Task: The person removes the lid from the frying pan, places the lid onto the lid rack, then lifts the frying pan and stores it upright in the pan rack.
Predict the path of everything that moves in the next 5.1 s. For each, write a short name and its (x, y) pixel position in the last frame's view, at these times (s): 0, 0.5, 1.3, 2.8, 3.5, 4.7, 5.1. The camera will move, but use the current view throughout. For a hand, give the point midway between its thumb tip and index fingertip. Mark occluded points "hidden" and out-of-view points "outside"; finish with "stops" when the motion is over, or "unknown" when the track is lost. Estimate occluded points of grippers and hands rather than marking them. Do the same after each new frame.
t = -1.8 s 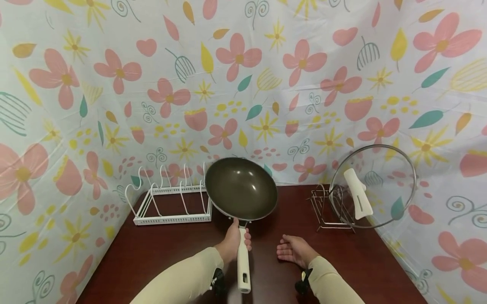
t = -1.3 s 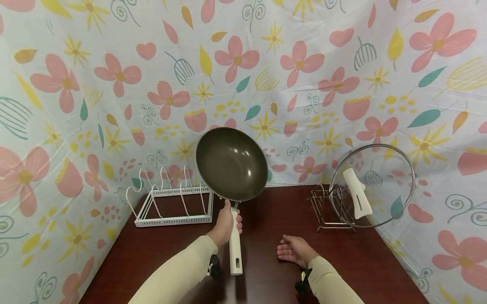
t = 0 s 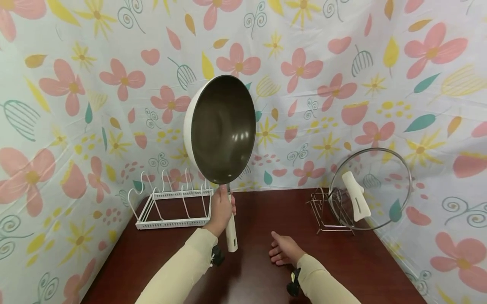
white frying pan with dark interior: (221, 133) (223, 124) (230, 123) (183, 119) (172, 129) (160, 149) (156, 152)
left hand: (236, 188) (240, 184) (246, 183) (196, 182) (183, 189) (170, 197) (169, 200)
right hand: (280, 239) (248, 223) (238, 226) (193, 218) (181, 229) (171, 238) (172, 233)

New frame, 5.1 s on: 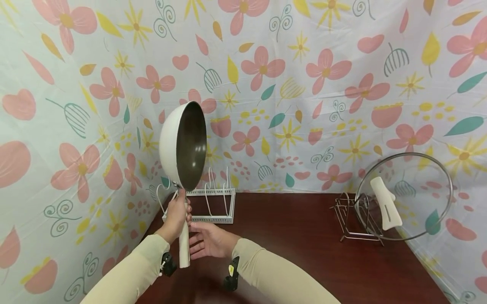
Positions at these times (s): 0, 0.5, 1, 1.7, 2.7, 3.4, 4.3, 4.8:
white frying pan with dark interior: (183, 150) (186, 151) (187, 157) (187, 164) (192, 171) (193, 172) stops
left hand: (194, 196) (194, 196) (194, 199) (193, 204) (197, 208) stops
right hand: (195, 227) (194, 227) (193, 231) (194, 232) (195, 234) (198, 232) (199, 257) (206, 260)

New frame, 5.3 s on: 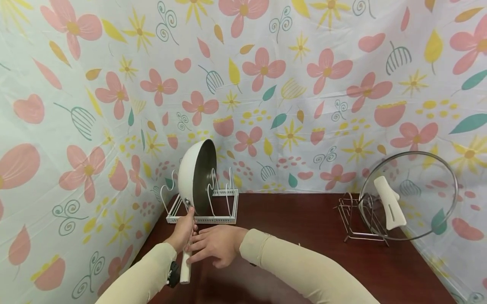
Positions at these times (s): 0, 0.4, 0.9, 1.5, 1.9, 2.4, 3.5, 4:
right hand: (209, 263) (207, 263) (203, 248) (202, 244) (203, 246) (204, 245) (207, 244) (201, 257)

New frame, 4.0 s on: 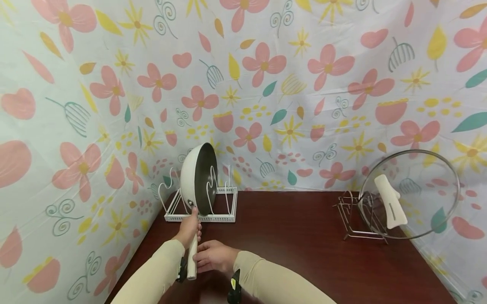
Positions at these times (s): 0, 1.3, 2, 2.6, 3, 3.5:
right hand: (200, 257) (195, 252) (200, 256) (206, 259) (209, 262) (211, 263)

